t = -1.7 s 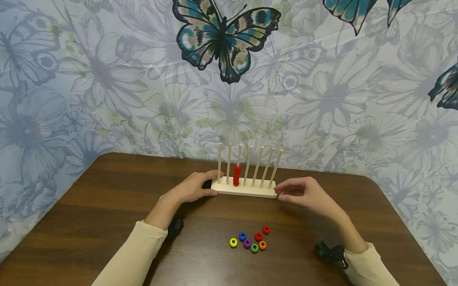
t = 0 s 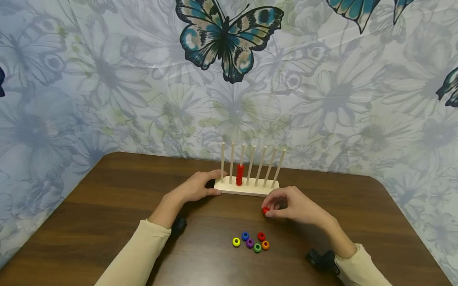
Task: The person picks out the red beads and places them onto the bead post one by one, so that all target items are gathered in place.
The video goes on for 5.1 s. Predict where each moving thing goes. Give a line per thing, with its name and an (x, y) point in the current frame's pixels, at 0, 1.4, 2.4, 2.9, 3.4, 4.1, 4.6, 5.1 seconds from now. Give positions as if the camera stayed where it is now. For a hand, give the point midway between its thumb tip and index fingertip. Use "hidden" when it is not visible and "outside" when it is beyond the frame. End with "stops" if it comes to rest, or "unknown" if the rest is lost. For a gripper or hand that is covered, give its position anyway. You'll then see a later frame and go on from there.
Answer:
red bead: (266, 211) (247, 140) (241, 163) stops
red bead: (261, 237) (261, 237) (261, 237) (261, 237) (261, 237) (261, 237) (258, 229) (256, 226)
right hand: (258, 212) (239, 141) (257, 143) (282, 166) (285, 183) (250, 223) (249, 226) (247, 227)

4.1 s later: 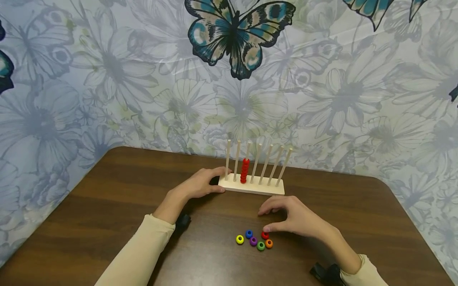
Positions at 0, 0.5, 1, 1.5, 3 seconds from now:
red bead: (265, 235) (263, 228) (261, 224) (264, 216) (249, 144)
right hand: (255, 222) (254, 225) (251, 226) (257, 218) (240, 145)

